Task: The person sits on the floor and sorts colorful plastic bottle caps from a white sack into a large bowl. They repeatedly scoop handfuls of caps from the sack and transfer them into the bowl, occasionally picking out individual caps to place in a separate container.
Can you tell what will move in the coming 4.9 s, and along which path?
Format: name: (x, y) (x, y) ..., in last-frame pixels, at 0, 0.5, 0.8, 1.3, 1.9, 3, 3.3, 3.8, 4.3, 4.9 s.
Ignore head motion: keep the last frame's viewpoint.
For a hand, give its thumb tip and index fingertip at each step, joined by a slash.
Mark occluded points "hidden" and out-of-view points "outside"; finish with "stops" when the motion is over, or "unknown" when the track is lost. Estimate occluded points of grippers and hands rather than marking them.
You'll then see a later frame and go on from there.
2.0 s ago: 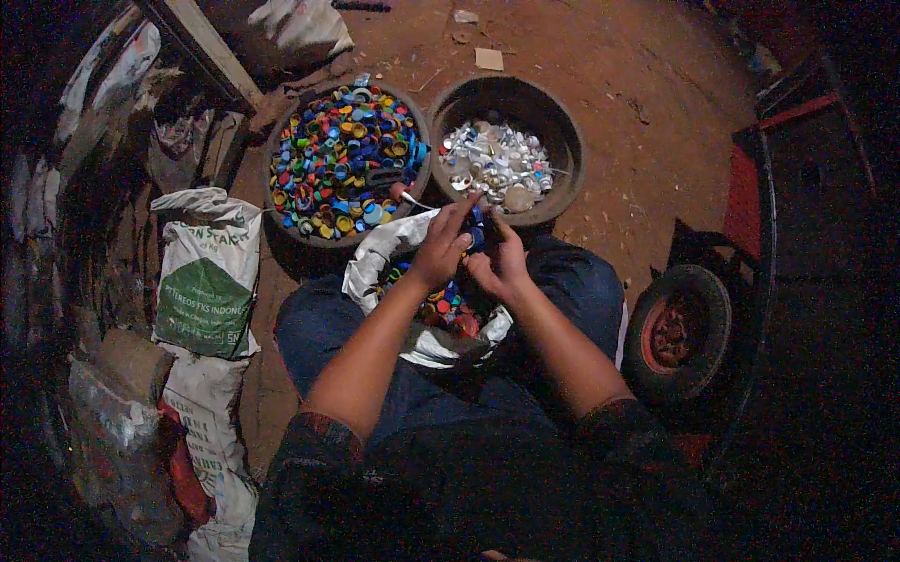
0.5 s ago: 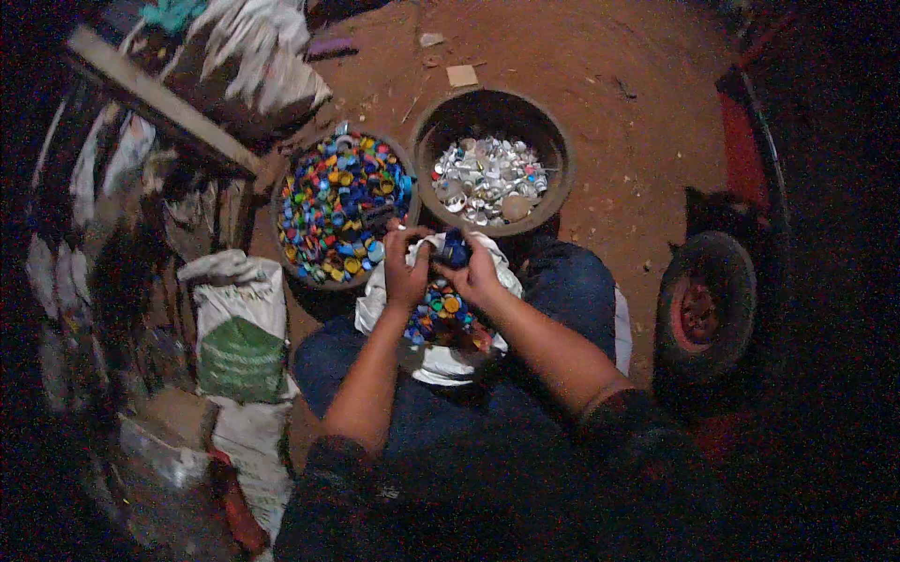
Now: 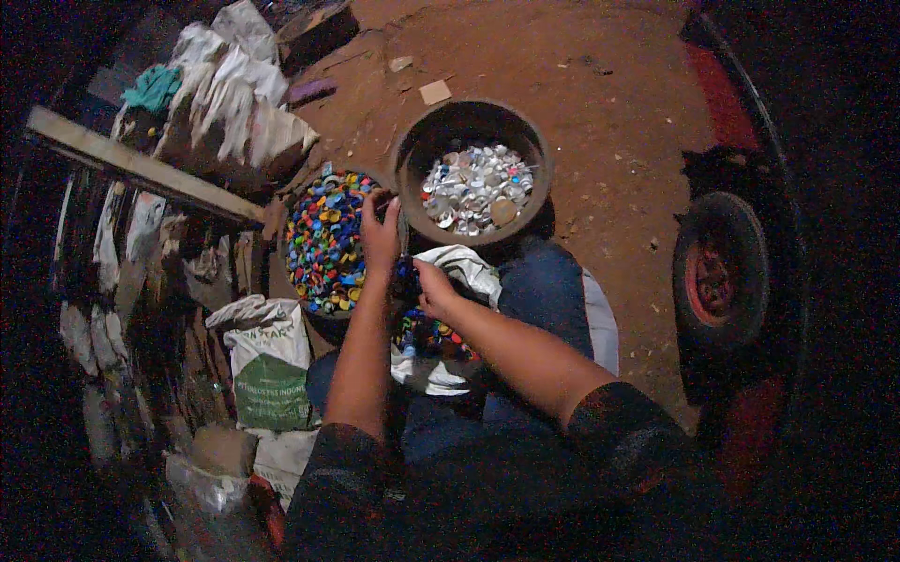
handful of dark blue bottle caps: (408, 274) (429, 274) (421, 285) (344, 258) (322, 228) hidden hidden hidden hidden hidden
handful of colorful bottle caps: hidden hidden hidden hidden hidden (439, 316) (430, 313) (438, 323) (433, 320) (421, 327)
left hand: (394, 199)/(385, 192) (429, 316)/(426, 308) (416, 323)/(412, 319) (415, 322)/(415, 316) (423, 321)/(424, 313) (436, 330)/(433, 322) (424, 314)/(436, 322) (426, 316)/(426, 310) (423, 315)/(418, 303) (410, 322)/(404, 309)
right hand: (412, 255)/(403, 263) (427, 255)/(419, 263) (415, 271)/(412, 275) (334, 257)/(337, 264) (311, 225)/(309, 219) (451, 309)/(450, 295) (424, 309)/(419, 315) (443, 299)/(438, 313) (434, 295)/(429, 307) (431, 298)/(412, 306)

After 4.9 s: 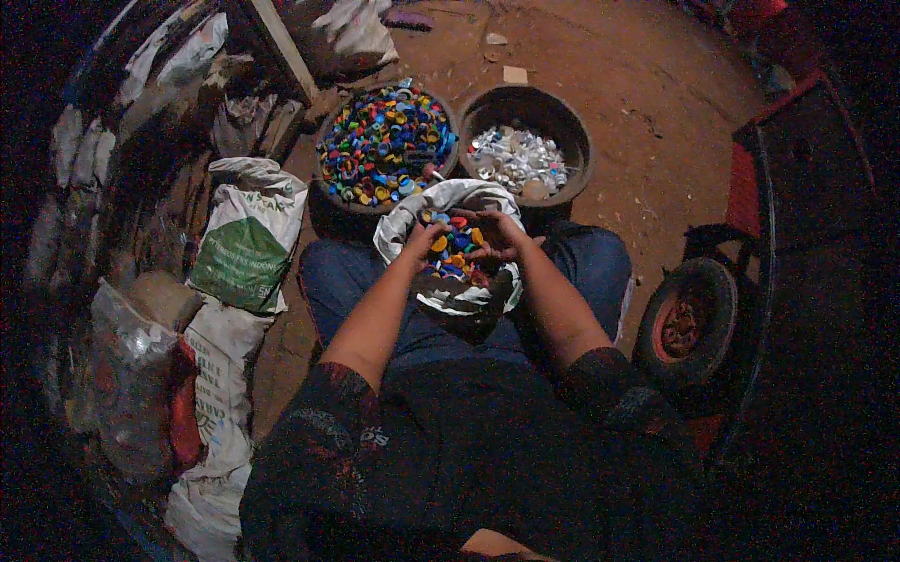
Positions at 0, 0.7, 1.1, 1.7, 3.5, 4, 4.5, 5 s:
handful of colorful bottle caps: (454, 236) (446, 232) (443, 231) (442, 221) (380, 112) (373, 122) hidden hidden
left hand: (448, 227)/(441, 218) (437, 221)/(439, 221) (438, 223)/(442, 224) (438, 210)/(449, 211) (385, 106)/(376, 105) (379, 118)/(378, 114) (424, 176)/(439, 179) (463, 184)/(459, 171)
right hand: (479, 212)/(455, 214) (482, 217)/(460, 213) (476, 241)/(463, 218) (484, 239)/(475, 214) (454, 258)/(443, 250) (454, 253)/(441, 244) (465, 188)/(450, 164) (472, 199)/(461, 177)

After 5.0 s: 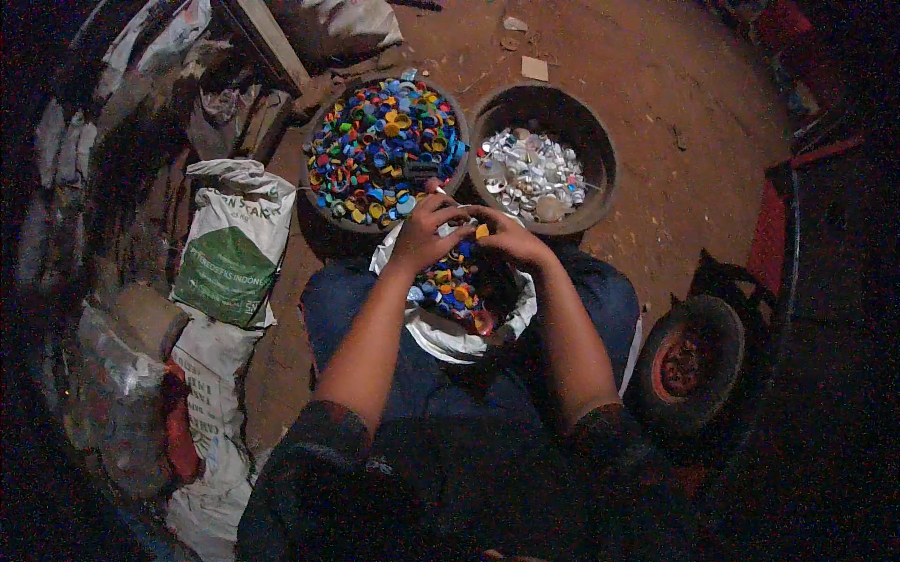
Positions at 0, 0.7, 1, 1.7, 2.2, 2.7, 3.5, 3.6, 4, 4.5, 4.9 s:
handful of blue and yellow bottle caps: (475, 235) (476, 233) (474, 234) (476, 231) (469, 227) (447, 209) (436, 185) hidden hidden hidden hidden
left hand: (468, 229)/(463, 212) (433, 202)/(435, 198) (434, 206)/(437, 200) (426, 197)/(438, 198) (439, 203)/(449, 210) (404, 202)/(408, 207) (379, 199)/(376, 204) (403, 192)/(394, 194) (425, 202)/(418, 201) (426, 236)/(413, 234) (425, 247)/(413, 244)
right hand: (478, 244)/(465, 211) (482, 231)/(463, 209) (475, 233)/(461, 216) (495, 226)/(469, 202) (481, 222)/(464, 199) (449, 204)/(443, 190) (435, 171)/(434, 170) (441, 181)/(435, 185) (523, 182)/(508, 176) (464, 242)/(470, 238) (446, 283)/(466, 253)

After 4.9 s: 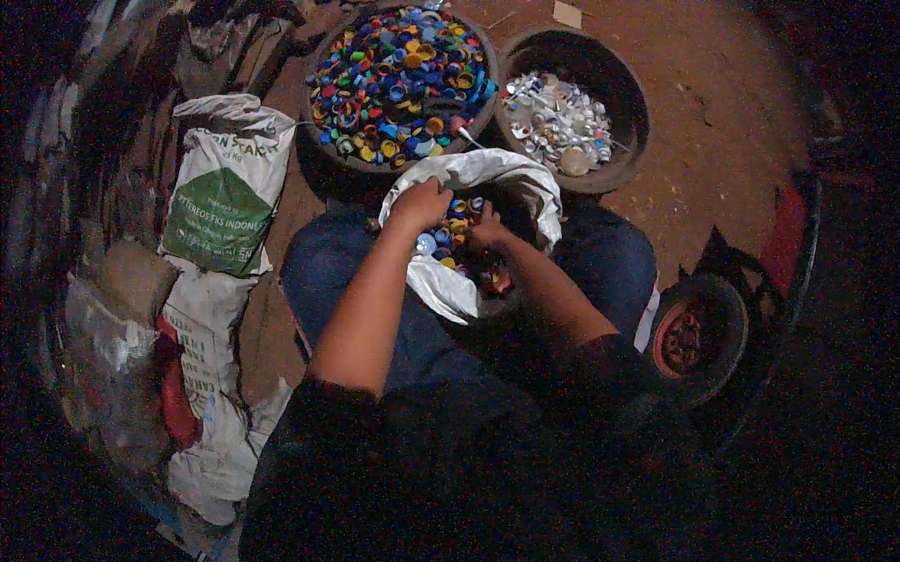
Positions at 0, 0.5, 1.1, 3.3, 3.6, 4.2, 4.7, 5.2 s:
small bunch of bottle caps: hidden hidden (478, 223) (455, 135) hidden hidden hidden hidden
left hand: (446, 194)/(430, 189) (448, 196)/(436, 189) (451, 191)/(443, 183) (462, 208)/(460, 206) (463, 211)/(459, 211) (427, 211)/(408, 185) (445, 228)/(416, 195) (461, 231)/(428, 208)
right hand: (460, 232)/(483, 200) (459, 270)/(455, 230) (472, 231)/(465, 221) (450, 129)/(450, 118) (503, 183)/(499, 181) (485, 210)/(495, 202) (476, 223)/(484, 201) (465, 220)/(470, 212)

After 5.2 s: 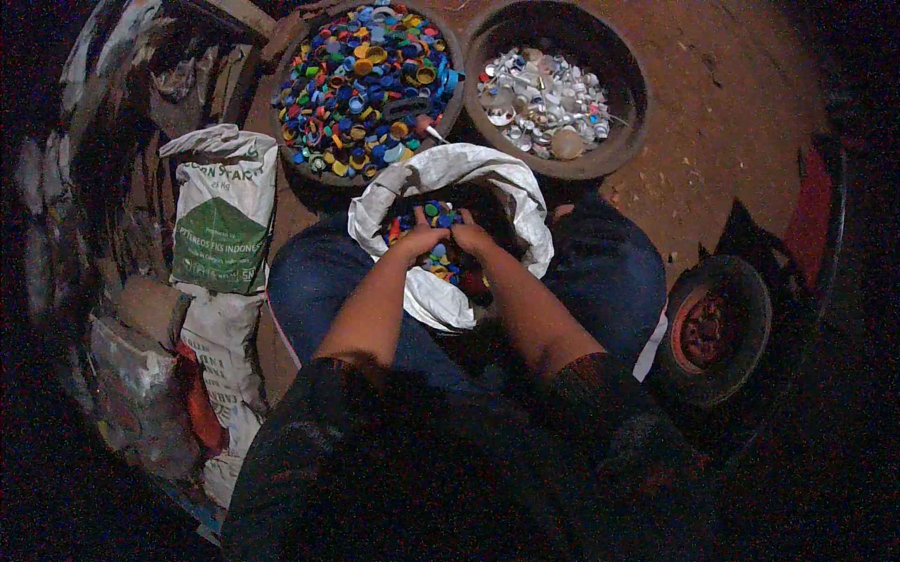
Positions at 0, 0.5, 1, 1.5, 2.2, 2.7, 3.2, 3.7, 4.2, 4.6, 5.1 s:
handful of colorful bottle caps: (440, 218) (453, 227) (462, 232) (471, 237) (501, 236) (499, 224) (489, 214) (471, 173) (395, 75) (388, 28) hidden
left hand: (447, 233)/(415, 211) (438, 200)/(457, 213) (447, 216)/(450, 204) (449, 216)/(454, 205) (445, 210)/(448, 203) (451, 198)/(455, 192) (456, 193)/(459, 191) (446, 192)/(451, 184) (471, 214)/(467, 205) (475, 222)/(470, 212) (457, 185)/(456, 177)
right hand: (447, 223)/(456, 212) (467, 204)/(454, 215) (471, 209)/(460, 218) (479, 224)/(472, 214) (517, 205)/(488, 206) (512, 197)/(489, 194) (497, 183)/(474, 185) (472, 142)/(451, 145) (392, 50)/(385, 58) (382, 13)/(381, 10) (449, 43)/(441, 50)

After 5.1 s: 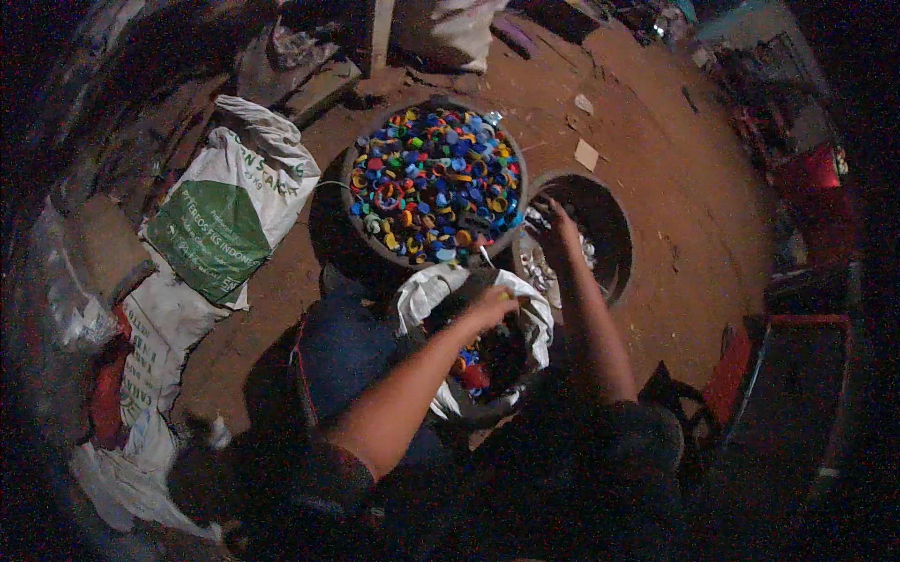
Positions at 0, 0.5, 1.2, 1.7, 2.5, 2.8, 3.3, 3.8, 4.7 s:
left hand: (509, 304)/(506, 298) (528, 299)/(538, 298) (527, 288)/(531, 283) (521, 286)/(524, 281) (517, 272)/(529, 278) (514, 273)/(528, 279) (515, 275)/(527, 279) (509, 270)/(523, 278) (522, 283)/(520, 273)
right hand: (550, 197)/(534, 195) (552, 300)/(546, 285) (555, 302)/(544, 297) (519, 322)/(530, 305) (526, 317)/(541, 296) (532, 314)/(546, 295) (541, 311)/(545, 291) (595, 295)/(595, 283) (531, 282)/(513, 269)

